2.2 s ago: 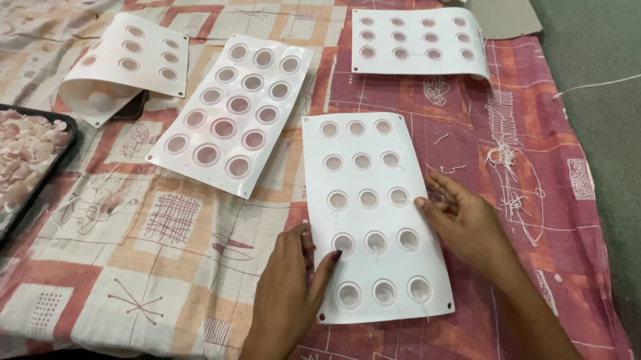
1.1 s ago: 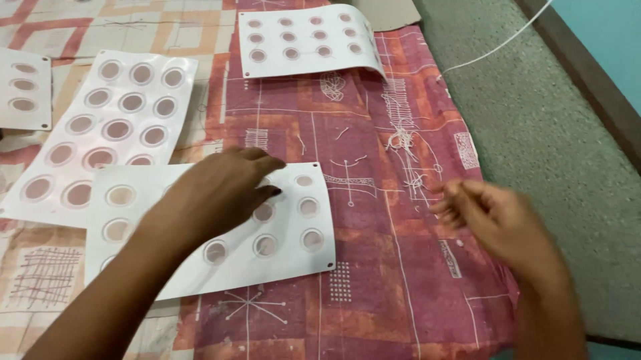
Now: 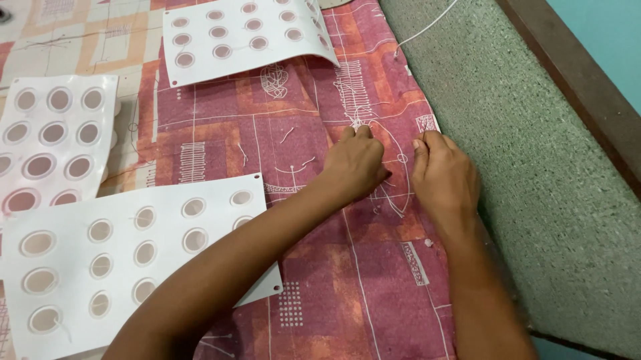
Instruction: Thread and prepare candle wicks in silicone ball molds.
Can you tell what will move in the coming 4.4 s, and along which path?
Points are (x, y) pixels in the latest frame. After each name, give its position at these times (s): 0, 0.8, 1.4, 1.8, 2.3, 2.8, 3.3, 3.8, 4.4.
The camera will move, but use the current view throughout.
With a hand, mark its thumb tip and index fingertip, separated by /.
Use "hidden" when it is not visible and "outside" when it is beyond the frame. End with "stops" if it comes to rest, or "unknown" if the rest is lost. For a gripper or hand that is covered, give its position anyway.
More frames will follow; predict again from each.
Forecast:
short white wick: hidden hidden hidden hidden (382, 167) (277, 208) (210, 213) (204, 225) (213, 222)
bunch of white wicks: (358, 126) (375, 145) (367, 143) (376, 149) (347, 136) (343, 143) stops
left hand: (387, 176)/(370, 161) (376, 137)/(365, 140) (359, 130)/(349, 134) (374, 148)/(363, 155) (339, 138)/(331, 144) (262, 200)/(262, 196) (195, 239)/(221, 218) (189, 236)/(212, 229) (192, 238)/(175, 200)
right hand: (418, 140)/(422, 141) (388, 146)/(384, 157) (386, 155)/(381, 159) (387, 153)/(381, 156) (389, 165)/(388, 172) (287, 209)/(285, 194) (245, 232)/(243, 229) (256, 223)/(252, 197) (241, 224)/(240, 217)

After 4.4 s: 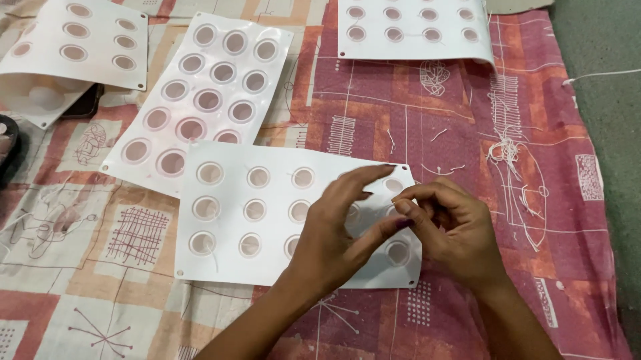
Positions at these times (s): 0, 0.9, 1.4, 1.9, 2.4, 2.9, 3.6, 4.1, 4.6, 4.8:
short white wick: (390, 199) (393, 198) (379, 188) stops
left hand: (394, 211)/(386, 171) (383, 205)/(390, 198) (370, 197)/(380, 188) (371, 199)/(378, 192) stops
right hand: (403, 208)/(400, 201) (446, 194)/(418, 199) (415, 207)/(414, 199) (404, 216)/(401, 208) (399, 216)/(399, 206) (397, 217)/(399, 206) stops

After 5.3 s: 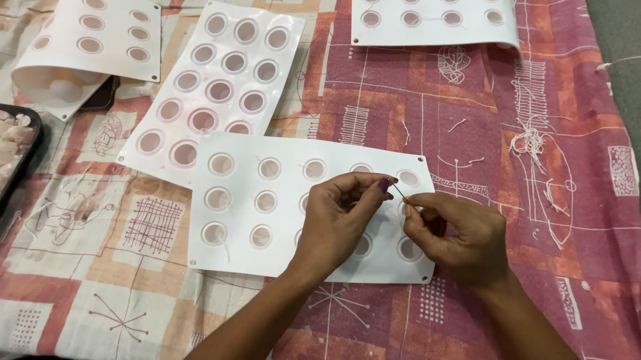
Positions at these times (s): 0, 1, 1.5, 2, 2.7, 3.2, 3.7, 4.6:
metal needle: (402, 195) (402, 193) (401, 193) (407, 186) (404, 190) (404, 190) (405, 191) (423, 172)
short white wick: (394, 181) (394, 179) (393, 179) (394, 172) (394, 176) (395, 176) (393, 176) (412, 158)
left hand: (383, 188)/(390, 184) (382, 187)/(391, 181) (382, 186)/(391, 180) (379, 183)/(382, 159) (387, 186)/(396, 175) (386, 189)/(397, 172) (385, 186)/(388, 176) (368, 174)/(374, 159)
right hand: (407, 211)/(412, 199) (407, 210)/(410, 201) (405, 211)/(410, 203) (413, 204)/(418, 196) (409, 208)/(413, 199) (407, 209)/(412, 198) (408, 206)/(415, 194) (425, 195)/(427, 186)

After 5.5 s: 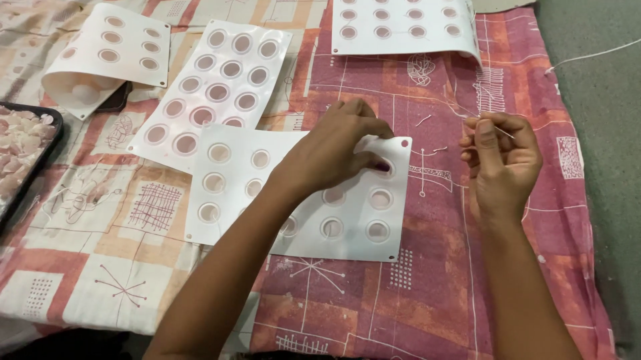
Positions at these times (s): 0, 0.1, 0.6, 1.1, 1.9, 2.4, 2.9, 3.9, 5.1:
white silicone ball mold: (298, 192) (298, 194) (291, 196) (290, 192) (288, 178) (273, 156) (285, 164) (290, 174) (286, 187)
metal needle: (498, 130) (493, 126) hidden hidden hidden hidden hidden (380, 184) hidden
short white wick: (459, 115) (446, 117) (435, 153) (434, 174) hidden hidden hidden (405, 234) (390, 228)
left hand: (384, 172)/(386, 144) (379, 166)/(381, 148) (372, 178)/(372, 147) (362, 259)/(375, 197) (307, 137)/(328, 147) (246, 114)/(263, 115) (284, 120)/(295, 109) (336, 155)/(345, 136) (372, 203)/(378, 171)
right hand: (484, 124)/(485, 122) (484, 127)/(482, 125) (467, 135)/(456, 137) (462, 131)/(451, 138) (432, 157)/(426, 150) (438, 144)/(435, 136) (438, 146)/(431, 140) (389, 196)/(387, 191) (409, 209)/(401, 205)

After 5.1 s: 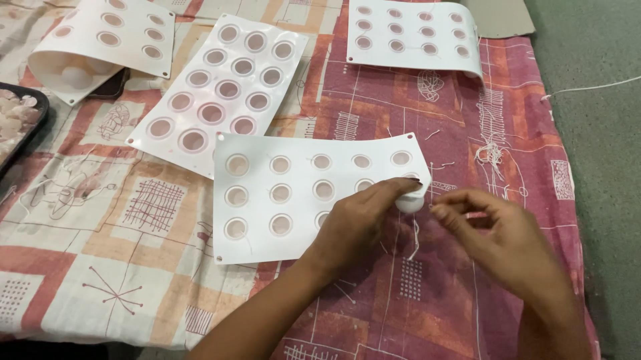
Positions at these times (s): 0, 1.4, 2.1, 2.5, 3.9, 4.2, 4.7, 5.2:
white silicone ball mold: (322, 193) (329, 194) (327, 196) (328, 197) stops
metal needle: hidden (427, 156) (424, 158) (431, 172) (461, 193) (464, 192) (457, 196) (494, 190)
short white wick: (415, 240) hidden hidden (417, 198) (419, 208) (421, 209) (417, 212) (439, 204)
left hand: (405, 215)/(416, 182) (407, 229)/(426, 209) (402, 228)/(421, 212) (404, 231)/(428, 210) (413, 245)/(429, 222) (420, 252)/(423, 216) (420, 223)/(417, 213) (430, 240)/(417, 204)
right hand: (437, 222)/(426, 217) (430, 140)/(421, 152) (434, 137)/(426, 142) (440, 161)/(435, 156) (465, 187)/(466, 187) (472, 188)/(470, 184) (466, 191)/(466, 186) (500, 186)/(507, 181)

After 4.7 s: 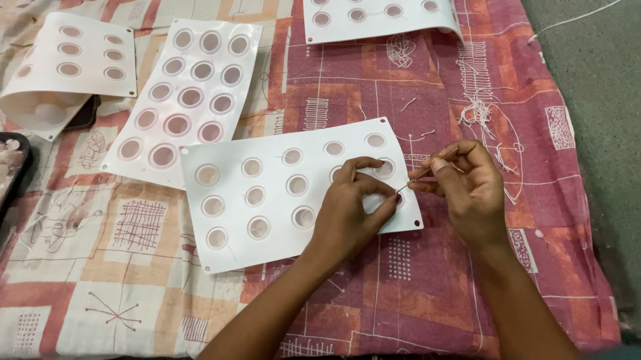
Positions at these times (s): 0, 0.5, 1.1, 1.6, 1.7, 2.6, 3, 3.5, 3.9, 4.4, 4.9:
white silicone ball mold: (298, 191) (300, 191) (294, 191) (295, 188) (295, 188) (299, 207) stops
metal needle: (431, 168) (469, 155) hidden hidden hidden hidden hidden hidden hidden hidden hidden
short white wick: (401, 189) (423, 177) (405, 185) (391, 193) (389, 193) (386, 239) (386, 239) (386, 239) (386, 239) (386, 239) hidden
bunch of white wicks: (476, 113) (476, 113) (476, 113) (476, 113) (476, 113) (487, 113) (490, 115) (492, 113) (495, 119) (478, 121) (478, 121)
short white wick: hidden hidden hidden hidden hidden hidden hidden hidden hidden (503, 107) (391, 230)
left hand: (396, 202)/(392, 192) (407, 219)/(390, 183) (349, 173)/(365, 174) (354, 177)/(366, 176) (358, 178)/(370, 175) (468, 122)/(468, 115) (470, 120)/(472, 113) (471, 117)/(479, 105) (479, 113)/(482, 106) (467, 137)/(472, 74) (384, 239)/(393, 222)
right hand: (439, 161)/(438, 156) (475, 149)/(481, 143) (403, 192)/(405, 184) (386, 195)/(390, 187) (386, 194)/(390, 184) (514, 125)/(517, 117) (499, 124)/(501, 114) (499, 122)/(502, 112) (503, 115)/(506, 108) (516, 106)/(514, 107) (400, 231)/(397, 226)

